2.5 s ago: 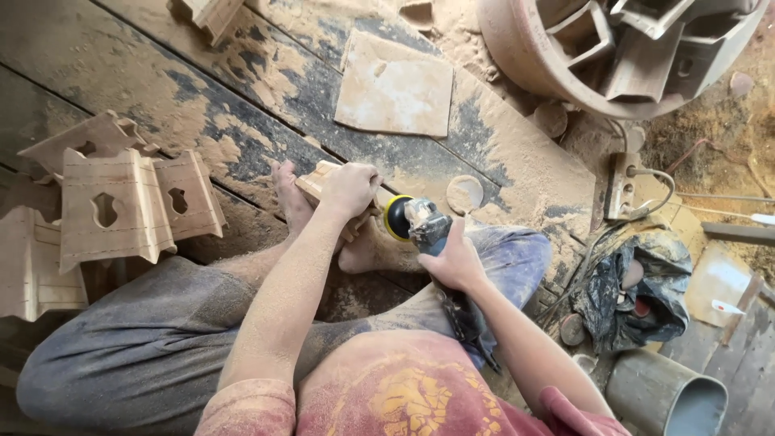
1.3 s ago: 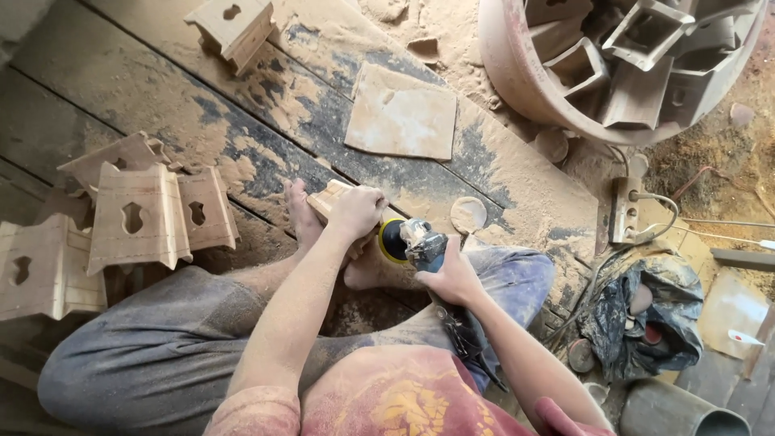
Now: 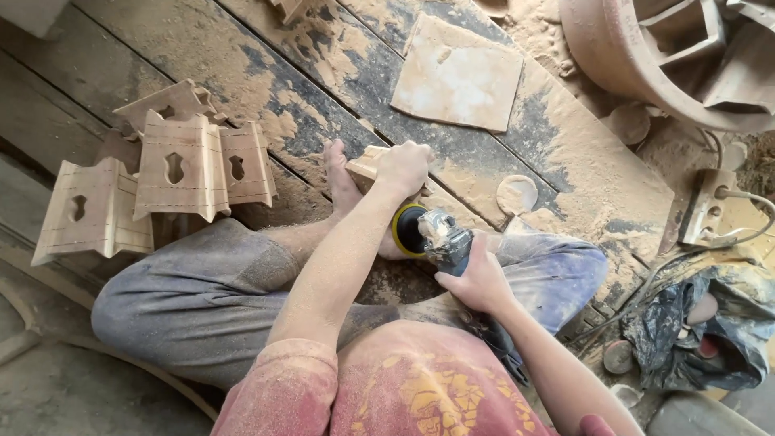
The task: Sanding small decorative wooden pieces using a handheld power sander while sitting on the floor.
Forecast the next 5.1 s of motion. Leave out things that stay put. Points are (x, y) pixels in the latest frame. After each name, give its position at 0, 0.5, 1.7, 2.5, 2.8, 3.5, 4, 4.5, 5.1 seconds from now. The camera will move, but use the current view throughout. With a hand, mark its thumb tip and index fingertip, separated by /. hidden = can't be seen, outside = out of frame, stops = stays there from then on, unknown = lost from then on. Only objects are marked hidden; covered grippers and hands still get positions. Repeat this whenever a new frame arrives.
power sander with yellow disc: (452, 248) (466, 244) (449, 247) (456, 248) (455, 252) (461, 249) (493, 252) (481, 241) (488, 243)
small hollow wooden piece: (378, 172) (378, 170) (378, 165) (376, 168) (377, 172) (376, 168) (378, 177) (389, 185) (392, 191)
left hand: (422, 158)/(430, 163) (427, 155)/(426, 161) (427, 157)/(430, 162) (430, 157)/(426, 159) (431, 157)/(425, 159) (429, 154)/(426, 155) (360, 157)/(367, 152) (408, 159)/(410, 158) (416, 162)/(416, 163)
right hand: (435, 275)/(470, 251) (450, 273)/(482, 247) (436, 276)/(467, 244) (442, 275)/(471, 245) (441, 278)/(469, 249) (445, 280)/(477, 248) (478, 271)/(513, 251) (461, 265)/(493, 237) (470, 260)/(503, 238)

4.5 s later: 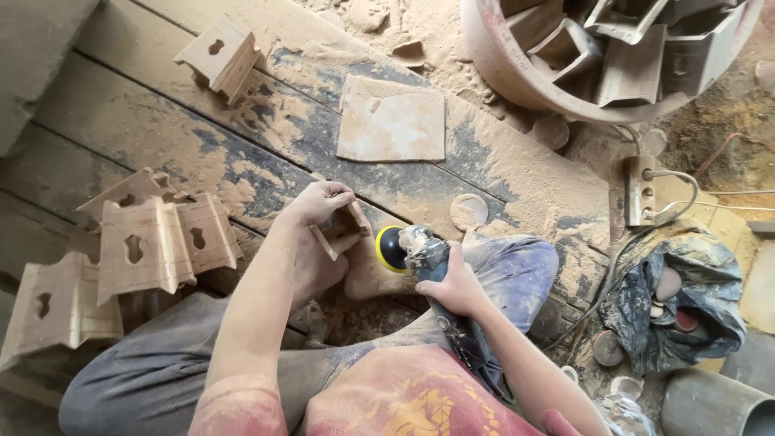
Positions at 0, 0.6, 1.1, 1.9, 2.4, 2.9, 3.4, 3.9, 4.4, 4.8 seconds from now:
power sander with yellow disc: (431, 260) (438, 261) (428, 260) (414, 258) (415, 255) (412, 258) (421, 253) (414, 256) (421, 252) (414, 255)
left hand: (351, 200)/(355, 198) (362, 202)/(362, 202) (360, 202)/(362, 203) (363, 202)/(366, 203) stops
right hand: (416, 286)/(443, 255) (424, 280)/(452, 253) (416, 284)/(443, 250) (402, 285)/(429, 255) (402, 272)/(430, 244) (397, 278)/(425, 249) (406, 269)/(434, 248) (399, 276)/(427, 248) (404, 269)/(434, 246) (400, 272)/(428, 249)

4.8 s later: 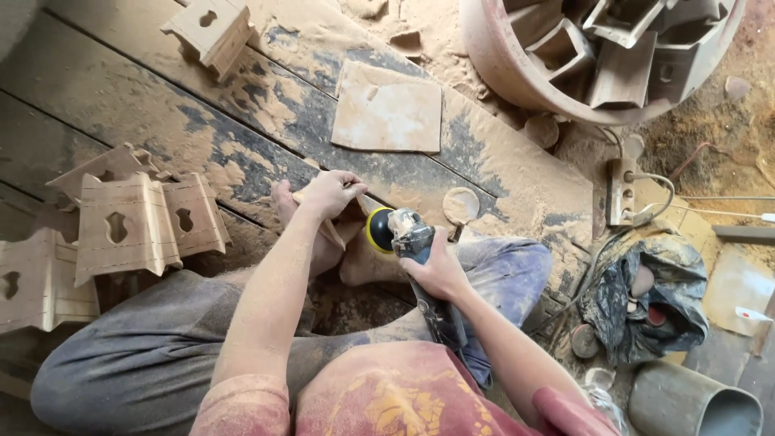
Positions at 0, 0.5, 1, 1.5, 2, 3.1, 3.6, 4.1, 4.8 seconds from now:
power sander with yellow disc: (414, 242) (416, 238) (440, 259) (404, 258) (409, 258) (414, 260) (400, 263) (406, 263) (447, 257)
small hollow wooden piece: (341, 214) (341, 210) (346, 211) (343, 205) (347, 206) (346, 209) (343, 208) (346, 211) (341, 182)
left hand: (366, 184)/(366, 186) (365, 186)/(366, 187) (369, 177)/(367, 182) (367, 173)/(367, 180) (371, 174)/(371, 181) (373, 177)/(373, 180) (374, 180)/(374, 185) (375, 180)/(374, 183) (326, 176)/(329, 154)
right hand: (400, 259)/(428, 237) (404, 257)/(433, 236) (427, 280)/(455, 255) (390, 286)/(414, 252) (397, 281)/(424, 253) (400, 280)/(427, 249) (385, 289)/(413, 260) (393, 284)/(418, 254) (434, 274)/(463, 257)

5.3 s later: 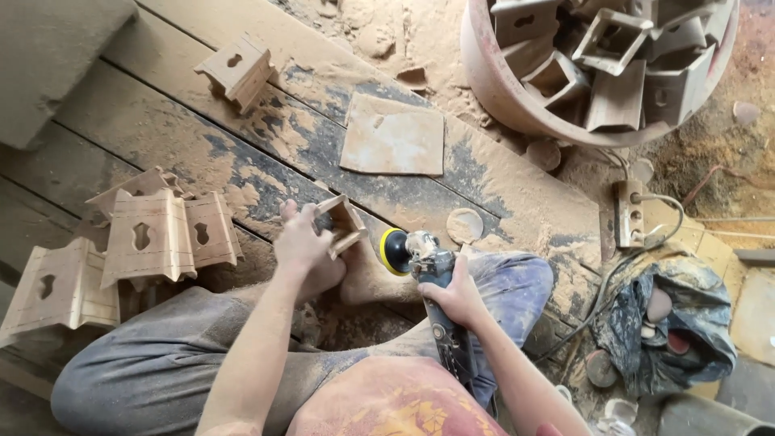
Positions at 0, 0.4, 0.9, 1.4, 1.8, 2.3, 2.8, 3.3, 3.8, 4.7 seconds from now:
power sander with yellow disc: (434, 269) (428, 260) (411, 261) (411, 265) (415, 260) (409, 263) (409, 262) (437, 264) (405, 276) (410, 269)
left hand: (328, 232)/(317, 212) (358, 202)/(357, 209) (365, 210)/(362, 217) (367, 210)/(366, 216) (366, 210)/(365, 216) (369, 211)/(367, 217) (370, 212)/(367, 218) (368, 211)/(366, 211) (372, 200)/(371, 202) (374, 202)/(372, 203)
right hand: (418, 286)/(448, 268) (415, 280)/(444, 260) (399, 283)/(425, 257) (398, 284)/(426, 260) (402, 279)/(431, 258) (396, 283)/(425, 259) (397, 284)/(424, 260) (421, 285)/(452, 265) (390, 300)/(418, 271) (396, 294)/(423, 269)

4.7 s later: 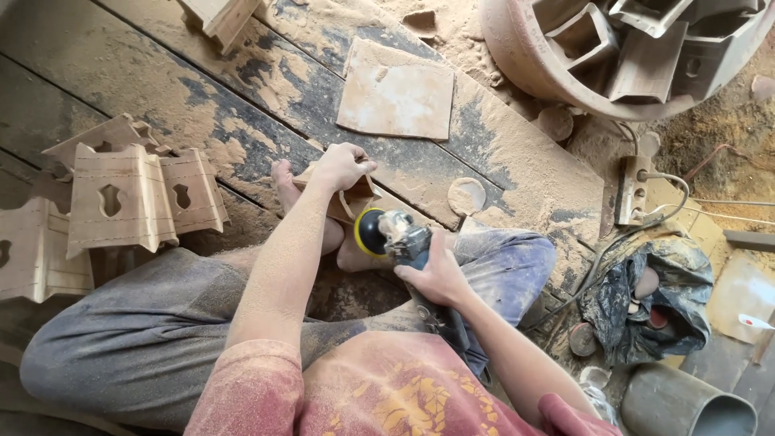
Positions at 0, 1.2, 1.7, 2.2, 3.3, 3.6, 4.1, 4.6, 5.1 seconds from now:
power sander with yellow disc: (412, 245) (405, 249) (435, 247) (481, 248) (489, 250) (491, 244) (496, 242) (501, 241) (489, 257)
small hollow wooden piece: (346, 191) (345, 193) (344, 192) (336, 198) (324, 163) (239, 117) (216, 149) stops
small hollow wooden piece: (220, 17) (220, 17) (220, 17) (220, 17) (220, 17) (220, 17) outside (314, 101) (353, 227)
left hand: (374, 167)/(371, 168) (376, 172)/(372, 174) (364, 155)/(361, 160) (355, 164)/(324, 139) (310, 136)/(336, 163) (252, 106)/(215, 77) (235, 8)/(195, 20) (341, 105)/(334, 90) (328, 199)/(328, 198)
right hand: (396, 271)/(425, 244) (392, 277)/(419, 245) (419, 268)/(449, 242) (470, 257)/(496, 244) (479, 260)/(500, 250) (482, 257)/(500, 241) unknown

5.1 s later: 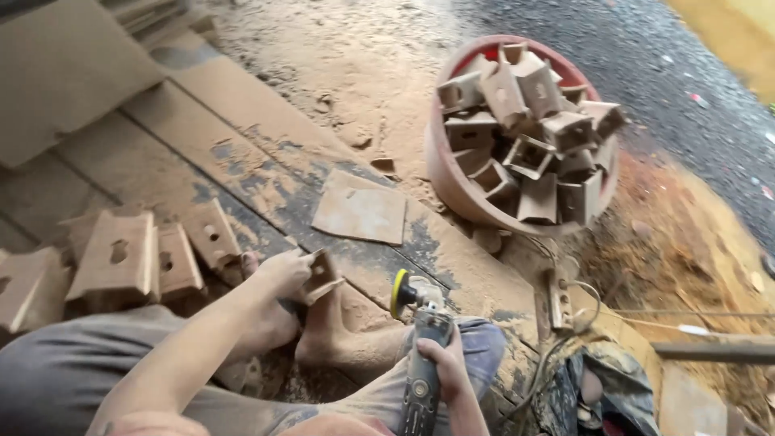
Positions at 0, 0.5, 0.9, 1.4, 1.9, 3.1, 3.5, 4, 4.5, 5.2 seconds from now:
power sander with yellow disc: (431, 327) (405, 321) (388, 315) (369, 312) (367, 311) (371, 314) (365, 313) stops
small hollow wooden piece: (317, 276) (307, 285) (305, 281) (304, 277) (302, 274) (303, 280) stops
left hand: (298, 283)/(298, 283) (310, 270)/(316, 266) (328, 267)/(332, 264) (337, 259)/(336, 265) (336, 258)/(338, 262) (339, 264)/(341, 267) (339, 263)/(341, 266) (338, 263)/(340, 266) (340, 267)/(341, 270) (338, 269)/(338, 273)
right hand: (418, 345)/(435, 325) (390, 334)/(412, 315) (374, 333)/(401, 312) (355, 335)/(382, 303) (354, 332)/(381, 310) stops

